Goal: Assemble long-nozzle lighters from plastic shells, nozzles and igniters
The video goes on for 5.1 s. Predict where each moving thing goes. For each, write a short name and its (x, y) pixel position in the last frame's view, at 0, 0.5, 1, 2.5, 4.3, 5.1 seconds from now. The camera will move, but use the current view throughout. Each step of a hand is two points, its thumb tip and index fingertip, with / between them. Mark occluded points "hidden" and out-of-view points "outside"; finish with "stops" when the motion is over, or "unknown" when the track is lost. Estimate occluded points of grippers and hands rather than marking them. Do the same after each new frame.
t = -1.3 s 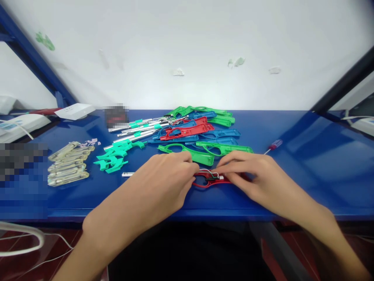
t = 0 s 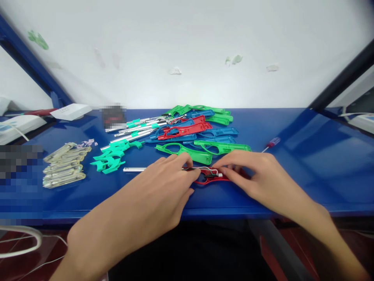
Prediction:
metal nozzle with wired igniter: (139, 169) (140, 169) (196, 168) (134, 173) (164, 174) (204, 172)
teal plastic trigger: hidden hidden hidden hidden (117, 164) (194, 176)
left hand: (186, 188)/(201, 182) (183, 185)/(195, 189) (187, 172)/(202, 170) (193, 185)/(197, 182) (110, 165)/(109, 170) (192, 172)/(199, 177)
right hand: (222, 166)/(213, 170) (223, 167)/(213, 172) (223, 165)/(213, 169) (219, 176)/(217, 179) (226, 184)/(221, 179) (215, 177)/(219, 180)

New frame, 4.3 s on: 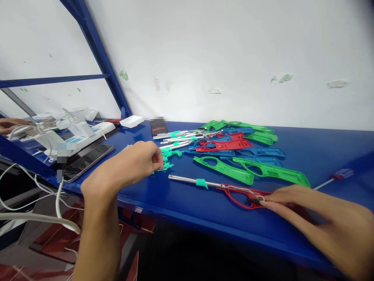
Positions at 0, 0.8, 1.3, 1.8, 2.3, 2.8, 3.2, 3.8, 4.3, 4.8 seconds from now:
red lighter shell half: (260, 202) (256, 200) (262, 201) (259, 202) (261, 202) (262, 203) (262, 203) (268, 203) (267, 204) (264, 206)
metal nozzle with wired igniter: (202, 183) (246, 190) (185, 173) (191, 172) (185, 169) (184, 167) (181, 166) (183, 169) stops
teal plastic trigger: (165, 166) (239, 191) (251, 204) (258, 196) (248, 192) (243, 193) (244, 191) (249, 191) stops
left hand: (161, 166)/(159, 170) (238, 188)/(245, 194) (247, 216)/(265, 208) (252, 195)/(250, 201) (236, 187)/(239, 193) (233, 186)/(236, 194) (231, 183)/(237, 192) (239, 179)/(237, 190) (241, 183)/(240, 194) (237, 185)/(236, 190)
right hand: (273, 209)/(266, 202) (261, 199)/(265, 203) (264, 199)/(269, 204) (264, 199)/(270, 207) (266, 194)/(270, 200) (265, 195)/(268, 200) (264, 194)/(267, 200) (267, 188)/(272, 195) (266, 191)/(268, 195) (274, 202)/(269, 198)

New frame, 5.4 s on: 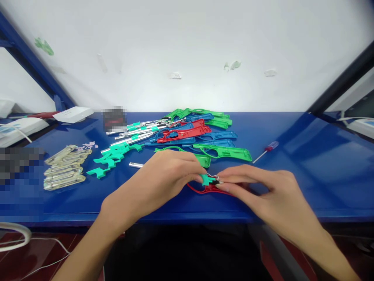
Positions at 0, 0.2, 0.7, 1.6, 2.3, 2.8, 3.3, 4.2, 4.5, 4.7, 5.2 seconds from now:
red lighter shell half: (215, 190) (218, 191) (215, 185) (217, 181) (217, 190) (218, 186) (220, 180) (220, 182) stops
metal nozzle with wired igniter: (138, 165) (138, 166) (139, 165) (143, 165) (146, 167) (144, 166) (148, 164) stops
left hand: (198, 174)/(207, 184) (198, 173)/(208, 182) (198, 178)/(209, 181) (201, 184)/(208, 187) (207, 185)/(215, 186) (202, 181)/(209, 183) (200, 176)/(211, 184) (191, 174)/(205, 183) (192, 174)/(206, 182) (194, 174)/(203, 185) (195, 174)/(208, 181)
right hand: (221, 183)/(220, 181) (221, 183)/(220, 182) (222, 186)/(220, 183) (221, 186)/(222, 186) (225, 182)/(228, 191) (224, 186)/(221, 187) (224, 183)/(222, 184) (226, 183)/(225, 184) (226, 182)/(224, 184) stops

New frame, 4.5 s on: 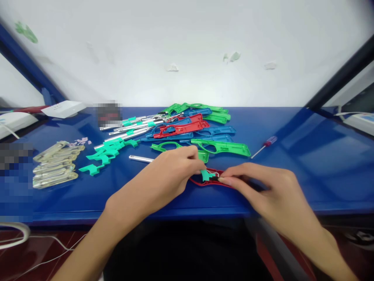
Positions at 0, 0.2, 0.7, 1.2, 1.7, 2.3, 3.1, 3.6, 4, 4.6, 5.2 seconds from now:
right hand: (224, 178)/(223, 179) (223, 176)/(222, 179) (221, 175)/(220, 181) (221, 176)/(220, 182) (219, 176)/(218, 181) (218, 176)/(220, 179) (220, 175)/(222, 177) (221, 178)/(220, 178) (219, 177)/(219, 179) (220, 176)/(222, 178) (225, 170)/(227, 174)

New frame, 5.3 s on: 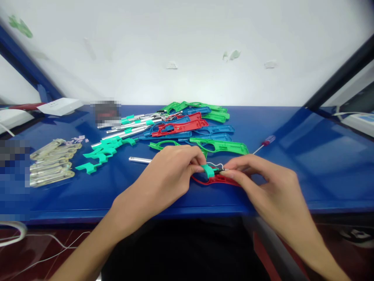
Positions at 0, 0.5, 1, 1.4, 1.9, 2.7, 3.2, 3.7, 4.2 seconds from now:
red lighter shell half: (220, 179) (222, 179) (219, 174) (219, 171) (218, 177) (218, 178) stops
left hand: (193, 165)/(202, 170) (195, 165)/(206, 171) (196, 165)/(205, 170) (198, 161)/(207, 165) (195, 162)/(206, 170) (194, 164)/(205, 175) (207, 174)/(215, 174) (206, 175)/(211, 174) (204, 173)/(210, 173)
right hand: (224, 168)/(225, 172) (226, 166)/(227, 173) (224, 173)/(225, 176) (224, 172)/(224, 172) (223, 174)/(224, 175) (225, 175)/(224, 176) (227, 179)/(222, 180) (231, 186)/(220, 181) (230, 187)/(220, 185)

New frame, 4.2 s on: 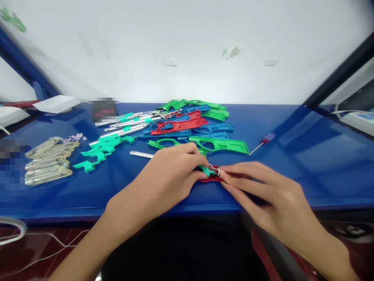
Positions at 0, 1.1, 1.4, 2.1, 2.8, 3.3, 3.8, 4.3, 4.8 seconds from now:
red lighter shell half: (216, 178) (215, 178) (216, 178) (216, 180) (238, 180) (237, 178) stops
metal nozzle with wired igniter: (144, 155) (146, 155) (147, 155) (141, 161) (140, 159) (136, 161) (220, 173) stops
teal plastic trigger: (206, 170) (205, 171) (206, 172) (206, 175) (220, 179) (215, 178) stops
left hand: (203, 171)/(209, 171) (203, 173)/(209, 174) (205, 177)/(206, 178) (199, 173)/(205, 179) (209, 166)/(202, 174) (202, 160)/(201, 170) (203, 161)/(201, 169) (212, 169)/(210, 171) (210, 167)/(207, 170)
right hand: (229, 185)/(219, 183) (226, 187)/(218, 181) (225, 187)/(217, 181) (230, 185)/(219, 177) (224, 182)/(227, 182) (224, 180)/(217, 154) (224, 181)/(219, 155) (224, 181)/(218, 161) (223, 180)/(217, 159)

